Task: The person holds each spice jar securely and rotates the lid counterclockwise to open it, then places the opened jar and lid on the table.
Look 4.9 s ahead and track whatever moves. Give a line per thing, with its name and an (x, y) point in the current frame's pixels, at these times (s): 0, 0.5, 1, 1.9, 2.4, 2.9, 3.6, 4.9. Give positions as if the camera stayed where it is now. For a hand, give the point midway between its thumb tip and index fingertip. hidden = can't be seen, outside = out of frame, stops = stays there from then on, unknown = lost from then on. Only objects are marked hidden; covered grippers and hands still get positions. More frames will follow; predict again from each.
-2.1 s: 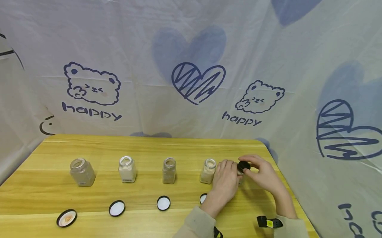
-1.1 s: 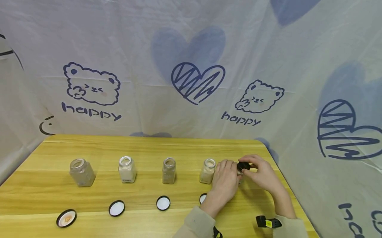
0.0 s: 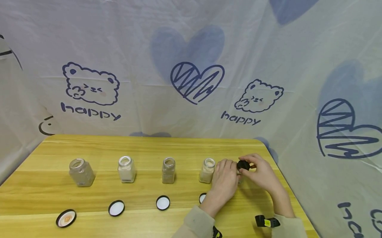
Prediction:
black spice jar lid: (243, 165) (243, 165) (243, 165) (243, 165) (243, 165) (243, 164) (256, 158) (244, 197)
right hand: (236, 161) (236, 161) (236, 158) (236, 159) (235, 160) (236, 160) (251, 151) (239, 192)

